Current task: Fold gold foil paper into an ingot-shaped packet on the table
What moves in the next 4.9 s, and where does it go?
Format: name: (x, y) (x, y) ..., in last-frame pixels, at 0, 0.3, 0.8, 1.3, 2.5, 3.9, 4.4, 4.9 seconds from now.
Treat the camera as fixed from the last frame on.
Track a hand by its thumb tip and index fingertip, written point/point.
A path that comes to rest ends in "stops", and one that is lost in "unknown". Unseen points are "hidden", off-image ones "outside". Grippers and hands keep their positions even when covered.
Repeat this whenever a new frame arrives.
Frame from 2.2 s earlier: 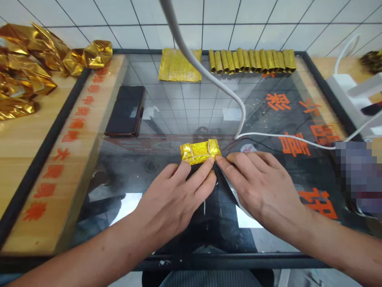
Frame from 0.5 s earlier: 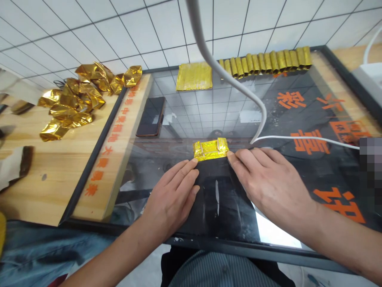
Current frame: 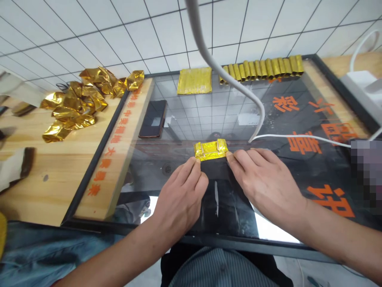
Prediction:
folded gold foil paper: (211, 150) (212, 150) (211, 150) (211, 149) (211, 150) (214, 151) (208, 162) (214, 165)
left hand: (198, 184)/(202, 178) (199, 183)/(204, 176) (204, 181)/(208, 177) (212, 180)/(214, 178) (194, 181)/(202, 180) (194, 168)/(199, 159) (194, 148)/(201, 149) (198, 163)/(210, 152)
right hand: (242, 168)/(232, 160) (241, 167)/(233, 160) (240, 168)/(232, 160) (239, 168)/(231, 160) (241, 169)/(229, 156) (250, 157)/(232, 149) (241, 154)/(226, 143) (241, 157)/(223, 150)

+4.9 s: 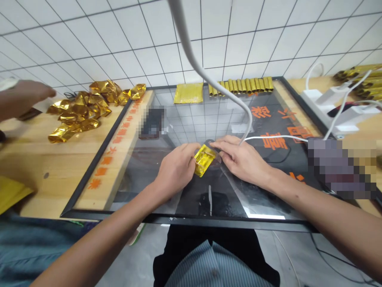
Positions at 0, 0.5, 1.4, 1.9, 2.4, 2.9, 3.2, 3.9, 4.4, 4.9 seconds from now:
folded gold foil paper: (204, 160) (206, 159) (205, 157) (206, 156) (203, 154) (204, 152) (205, 151) (205, 152) stops
left hand: (190, 159)/(200, 149) (191, 166)/(193, 165) (196, 167)/(198, 166) (193, 162)/(196, 162) (195, 166)/(194, 164) (194, 161)/(194, 160) (192, 157)/(194, 158) (196, 160)/(195, 160) (194, 162)/(194, 163) (191, 161)/(192, 162)
right hand: (225, 152)/(210, 147) (226, 154)/(216, 155) (224, 159)/(216, 159) (219, 163)/(216, 157) (219, 160)/(215, 157) (220, 158)/(215, 153) (219, 157)/(217, 152) (221, 156)/(219, 154) (220, 158)/(215, 158) (220, 157)/(214, 158)

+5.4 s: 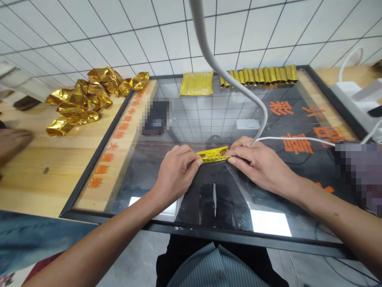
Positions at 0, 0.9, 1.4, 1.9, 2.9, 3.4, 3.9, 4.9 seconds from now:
left hand: (199, 159)/(198, 168) (200, 160)/(199, 170) (198, 160)/(196, 168) (196, 161)/(194, 170) (196, 162)/(195, 170) (195, 164)/(194, 172) (195, 163)/(193, 170) (206, 169)/(206, 175)

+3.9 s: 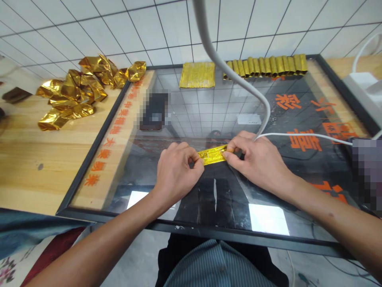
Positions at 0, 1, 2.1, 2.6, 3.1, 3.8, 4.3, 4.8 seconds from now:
left hand: (196, 160)/(194, 167) (207, 166)/(207, 172) (224, 178)/(222, 161) (223, 177)/(223, 159) stops

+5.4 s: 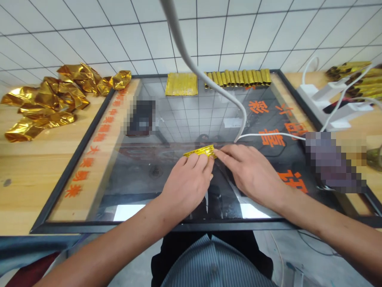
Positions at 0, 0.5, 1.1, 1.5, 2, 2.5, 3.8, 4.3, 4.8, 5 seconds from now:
left hand: (210, 173)/(211, 159) (205, 188)/(203, 169) (205, 190)/(202, 171) (204, 190)/(202, 171) (205, 185)/(203, 166) (205, 183)/(198, 165) (187, 167)/(188, 164) (184, 168)/(189, 166) (187, 171)/(191, 172) (186, 167)/(189, 172)
right hand: (230, 162)/(215, 153) (224, 175)/(209, 162) (217, 178)/(205, 162) (216, 177)/(206, 161) (213, 173)/(206, 160) (215, 173)/(205, 158) (220, 172)/(205, 163) (221, 160)/(214, 158) (219, 164)/(214, 165) (217, 161)/(214, 164)

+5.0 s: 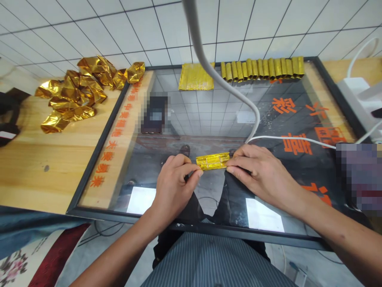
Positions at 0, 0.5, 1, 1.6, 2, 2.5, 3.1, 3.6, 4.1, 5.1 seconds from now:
left hand: (198, 169)/(200, 173) (198, 165)/(196, 171) (196, 165)/(194, 169) (201, 168)/(206, 171) (211, 179)/(210, 169) (219, 186)/(219, 168) (218, 185)/(220, 167) (211, 187)/(208, 168) (202, 189)/(203, 171) (198, 185)/(201, 171)
right hand: (231, 167)/(227, 168) (229, 161)/(231, 166) (231, 160)/(234, 164) (230, 161)/(234, 163) (229, 161)/(234, 163) (229, 161)/(232, 163) (241, 166)/(229, 159) (227, 186)/(219, 170) (228, 185)/(222, 169) (231, 184)/(225, 169)

